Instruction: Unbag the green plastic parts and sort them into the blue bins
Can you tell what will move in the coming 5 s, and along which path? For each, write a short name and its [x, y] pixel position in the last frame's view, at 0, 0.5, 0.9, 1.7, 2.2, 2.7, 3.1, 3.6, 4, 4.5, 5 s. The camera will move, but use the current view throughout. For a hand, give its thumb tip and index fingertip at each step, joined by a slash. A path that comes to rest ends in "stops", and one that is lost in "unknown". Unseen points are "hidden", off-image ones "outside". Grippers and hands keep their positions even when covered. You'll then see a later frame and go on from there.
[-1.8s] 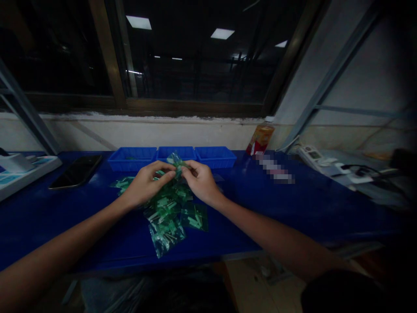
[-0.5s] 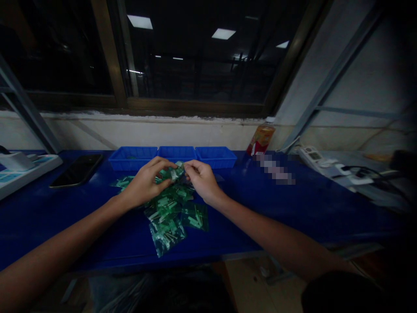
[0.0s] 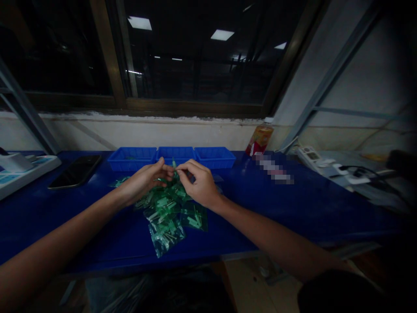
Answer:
small clear bag of green parts: [173, 170] [171, 173] [170, 169] [181, 166] [169, 173] [163, 167] [122, 137] [137, 159] stops
small clear bag of green parts: [123, 182] [123, 182] [123, 182] [123, 182] [123, 182] [123, 182] [123, 182] [123, 182] [123, 182] [123, 182] [134, 188]
left hand: [166, 160]/[174, 172] [174, 171]/[171, 180] [170, 165]/[169, 171] [176, 181]/[180, 171] [168, 163]/[170, 174] [160, 162]/[159, 169] [117, 142]/[113, 139] [123, 149]/[121, 136] [127, 163]/[122, 158] [137, 183]/[133, 159] [130, 198]/[141, 181]
right hand: [181, 171]/[176, 173] [175, 179]/[169, 182] [176, 178]/[169, 180] [181, 165]/[180, 172] [183, 174]/[171, 173] [175, 181]/[167, 173] [171, 188]/[168, 182] [170, 189]/[168, 184] stops

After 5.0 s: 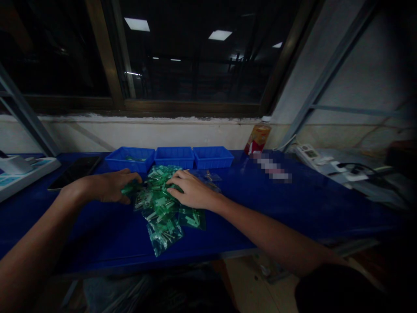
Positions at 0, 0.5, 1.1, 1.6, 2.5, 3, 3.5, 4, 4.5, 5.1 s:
small clear bag of green parts: [131, 188] [148, 175] [166, 181] [164, 184] [163, 181] stops
left hand: [129, 199]/[139, 181] [146, 170]/[146, 170] [163, 173]/[165, 177] [167, 176]/[166, 181] [164, 167]/[161, 176] [165, 170]/[159, 172] [164, 170]/[162, 172] stops
right hand: [168, 190]/[165, 185] [167, 186]/[166, 178] [172, 172]/[173, 175] [171, 178]/[170, 179] [170, 182]/[167, 175] [176, 174]/[172, 175] [176, 174]/[171, 176] [177, 174]/[172, 175] [177, 173]/[172, 174] [177, 172]/[174, 172]

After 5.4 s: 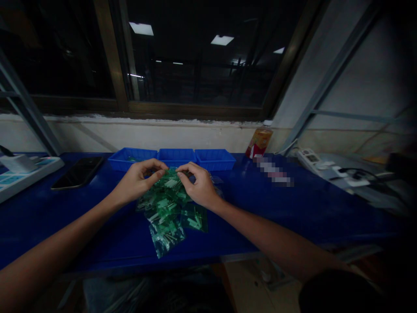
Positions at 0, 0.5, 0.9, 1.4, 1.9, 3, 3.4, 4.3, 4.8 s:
small clear bag of green parts: [171, 181] [171, 180] [168, 180] [169, 179] [178, 173] [167, 173] [175, 178] [168, 181] [167, 179]
left hand: [166, 172]/[167, 171] [167, 173]/[165, 174] [162, 168]/[162, 169] [164, 170]/[164, 170] [169, 176]/[169, 177] [162, 166]/[163, 164] [169, 179]/[177, 176] [162, 162]/[171, 174] [166, 169]/[167, 169]
right hand: [180, 173]/[177, 174] [179, 174]/[176, 175] [174, 177]/[173, 176] [181, 168]/[178, 172] [183, 170]/[185, 160] [176, 181]/[173, 176] [178, 169]/[178, 180] [187, 176]/[171, 173] [174, 176]/[174, 180]

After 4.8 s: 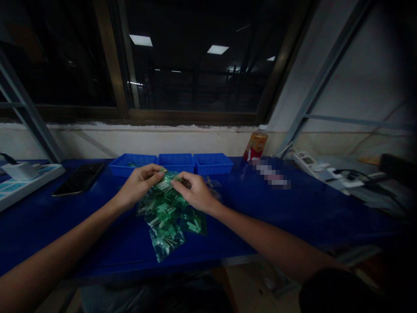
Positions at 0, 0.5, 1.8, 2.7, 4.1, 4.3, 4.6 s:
left hand: [166, 174]/[167, 173] [164, 173]/[164, 177] [162, 176]/[166, 176] [164, 168]/[164, 181] [172, 185]/[175, 185] stops
right hand: [174, 181]/[174, 184] [174, 182]/[177, 187] [176, 179]/[177, 183] [182, 172]/[182, 176] [178, 180]/[175, 185] stops

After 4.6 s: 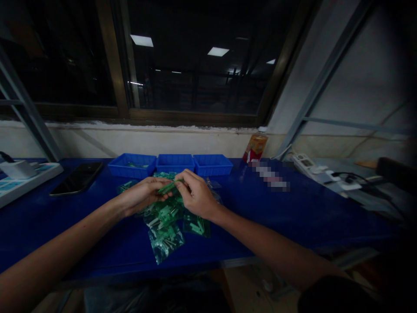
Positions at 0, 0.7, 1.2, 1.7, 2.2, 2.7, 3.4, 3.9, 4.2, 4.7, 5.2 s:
small clear bag of green parts: [167, 188] [168, 178] [167, 181] [168, 183] stops
left hand: [171, 187]/[176, 187] [167, 176]/[168, 164] [168, 177]/[170, 170] [169, 180]/[172, 173] [168, 179]/[171, 173] [168, 179]/[171, 173] [168, 180]/[172, 174] [169, 186]/[176, 181] [167, 185]/[175, 180] [167, 186]/[176, 181] [169, 189]/[172, 186]
right hand: [178, 182]/[176, 187] [178, 183]/[175, 174] [177, 179]/[175, 181] [173, 182]/[174, 185] [173, 182]/[175, 185] [175, 181]/[176, 186] [175, 185]/[177, 190] [174, 189]/[177, 194] [174, 190]/[176, 194] [174, 192]/[175, 196] [171, 195]/[175, 199]

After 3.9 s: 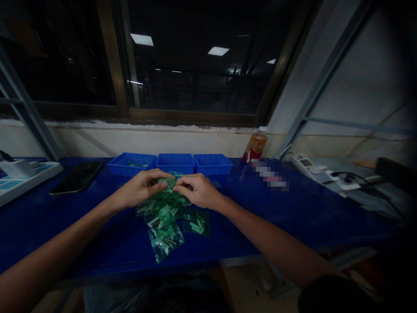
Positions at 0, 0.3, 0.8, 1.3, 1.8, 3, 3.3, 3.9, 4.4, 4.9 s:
small clear bag of green parts: [169, 183] [169, 184] [169, 184] [168, 184] [168, 184] [171, 184] [170, 190] [174, 202] [171, 203] [173, 198]
left hand: [169, 185]/[176, 180] [167, 185]/[175, 180] [167, 185]/[176, 180] [169, 188]/[172, 185] [171, 179]/[167, 185] [171, 184]/[174, 184] [174, 192]/[175, 193] [179, 198]/[176, 197] [177, 199]/[166, 194] [179, 199]/[168, 190]
right hand: [174, 188]/[177, 194] [174, 189]/[176, 193] [174, 191]/[175, 195] [171, 194]/[175, 198] [175, 186]/[173, 190] [175, 179]/[177, 182] [170, 187]/[178, 188] [173, 192]/[178, 190] [170, 195]/[176, 194] [170, 190]/[175, 188]

